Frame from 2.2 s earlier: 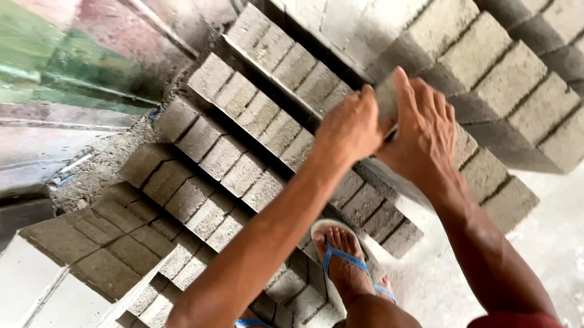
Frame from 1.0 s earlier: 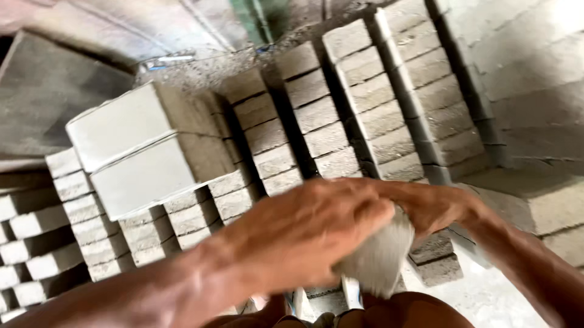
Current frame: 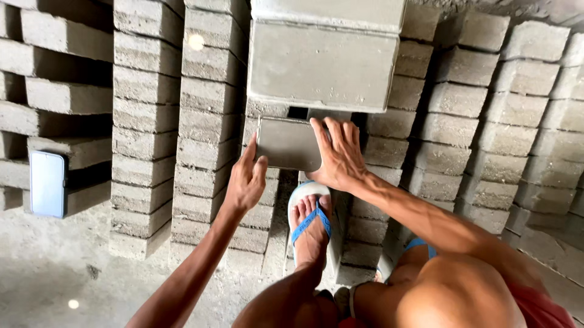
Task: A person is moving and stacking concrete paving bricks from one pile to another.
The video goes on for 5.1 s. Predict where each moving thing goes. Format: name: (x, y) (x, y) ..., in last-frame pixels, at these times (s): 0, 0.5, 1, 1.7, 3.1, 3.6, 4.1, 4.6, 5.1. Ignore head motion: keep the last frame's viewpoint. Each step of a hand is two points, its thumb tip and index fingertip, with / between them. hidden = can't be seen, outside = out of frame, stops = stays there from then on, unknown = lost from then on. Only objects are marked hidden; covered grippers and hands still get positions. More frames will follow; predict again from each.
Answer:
gray concrete paving brick: (290, 144) (304, 133) (301, 131) (301, 125) (301, 125) (301, 125) (301, 125) (301, 125) hidden
gray concrete paving brick: outside outside outside outside outside outside outside (355, 185) (304, 134)
left hand: (262, 159)/(257, 133) (268, 142)/(260, 123) (270, 123)/(254, 105) (313, 157)/(287, 153) outside outside (482, 242)/(507, 144) (299, 165)/(294, 160) (264, 141)/(249, 117)
right hand: (313, 169)/(312, 119) (314, 165)/(319, 130) (332, 137)/(342, 114) (385, 145)/(388, 124) outside outside (574, 279)/outside (371, 222)/(391, 170) (331, 172)/(345, 133)

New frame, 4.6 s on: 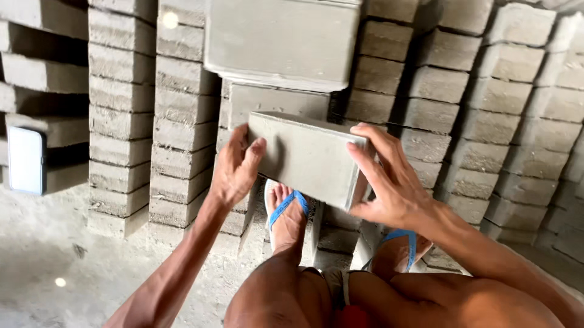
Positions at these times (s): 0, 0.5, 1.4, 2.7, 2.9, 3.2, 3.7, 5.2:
gray concrete paving brick: (306, 159) (272, 112) (281, 108) stops
left hand: (260, 141)/(263, 139) (229, 118)/(218, 94) (381, 167)/(375, 152) outside/(582, 292) outside outside outside/(558, 284) (484, 276)/(452, 263)
right hand: (335, 203)/(348, 147) (303, 154)/(314, 112) (398, 136)/(397, 136) outside outside outside (549, 296)/outside outside

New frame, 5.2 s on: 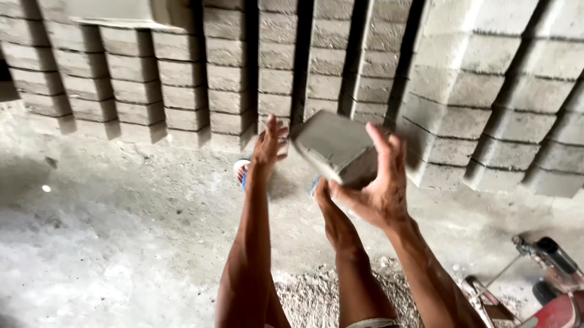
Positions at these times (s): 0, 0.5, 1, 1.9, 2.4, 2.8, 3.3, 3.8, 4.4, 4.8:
gray concrete paving brick: (336, 148) (176, 156) (122, 57) outside outside stops
gray concrete paving brick: (378, 158) (378, 158) (378, 158) (378, 158) (378, 158) (378, 158) (378, 158) (374, 151) (258, 144) (161, 114)
left hand: (268, 114)/(278, 121) (145, 127)/(170, 136) (31, 30)/(55, 23) outside (48, 49)/(62, 41) (235, 176)/(248, 173) (343, 160)/(340, 159) (351, 145)/(346, 145) (220, 109)/(222, 108) (115, 92)/(136, 110)
right hand: (335, 181)/(375, 123) (113, 187)/(164, 92) (152, 39)/(155, 40) outside (140, 28)/(177, 33) (243, 159)/(255, 156) (382, 158)/(384, 185) (370, 139)/(383, 174) (239, 158)/(279, 156) (150, 109)/(192, 105)

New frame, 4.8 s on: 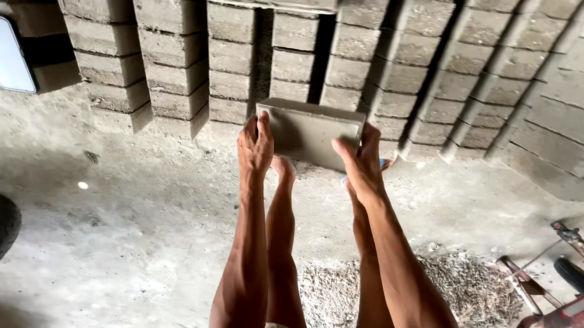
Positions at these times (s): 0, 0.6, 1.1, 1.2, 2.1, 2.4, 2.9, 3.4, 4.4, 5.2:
gray concrete paving brick: (310, 134) (277, 40) (282, 41) (278, 41) (282, 33) stops
gray concrete paving brick: (559, 187) (559, 187) (559, 187) (559, 187) (559, 187) (506, 178) outside (567, 198) (448, 196) (293, 54)
left hand: (266, 109)/(272, 125) (228, 28)/(219, 24) (239, 20)/(225, 14) (233, 16)/(223, 11) (527, 204)/(509, 194) (563, 186)/(531, 174) (572, 177)/(531, 166) (560, 177)/(524, 169) (424, 163)/(407, 159) (234, 18)/(248, 40)
right hand: (331, 138)/(354, 125) (336, 23)/(342, 25) (337, 26)/(343, 26) (336, 23)/(341, 25) (515, 218)/(498, 205) (511, 194)/(492, 184) outside/(575, 198) (581, 213)/(545, 210) (479, 223)/(487, 203) (364, 27)/(368, 29)

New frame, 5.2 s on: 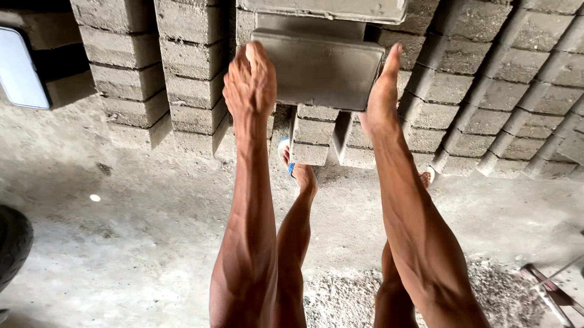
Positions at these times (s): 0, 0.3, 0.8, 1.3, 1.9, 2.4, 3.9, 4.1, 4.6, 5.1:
gray concrete paving brick: (315, 73) (318, 56) (317, 53) (290, 47) stops
gray concrete paving brick: outside outside outside outside outside outside outside outside outside (491, 203)
left hand: (253, 40)/(266, 62) (250, 14)/(239, 24) (251, 24)/(256, 37) (475, 199)/(453, 188) outside outside outside/(583, 168) outside/(573, 168) (557, 171)/(527, 162) (397, 167)/(396, 170)
right hand: (403, 49)/(401, 45) (400, 28)/(399, 22) (392, 27)/(386, 25) (496, 209)/(464, 187) outside outside outside outside outside (492, 201)/(490, 181)

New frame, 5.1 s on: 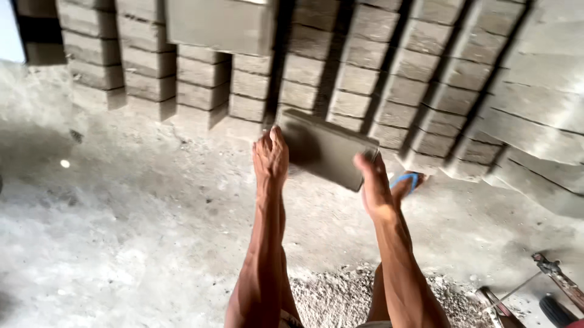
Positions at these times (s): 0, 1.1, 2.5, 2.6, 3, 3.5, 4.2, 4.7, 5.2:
gray concrete paving brick: (328, 149) (234, 18) (220, 30) stops
gray concrete paving brick: hidden hidden (511, 146) (534, 145) outside (583, 160) (538, 190) (294, 143) (243, 75)
left hand: (274, 124)/(284, 134) outside (570, 133)/(524, 131) (558, 131)/(521, 132) (536, 128)/(501, 130) (523, 121)/(488, 125) (460, 149)/(444, 161) (252, 131)/(263, 136) (210, 63)/(210, 65)
right hand: (341, 155)/(357, 148) outside (511, 156)/(482, 149) (536, 164)/(495, 157) (577, 150)/(547, 158) (540, 179)/(522, 178) (499, 212)/(502, 196) (314, 161)/(345, 148) (290, 66)/(302, 72)

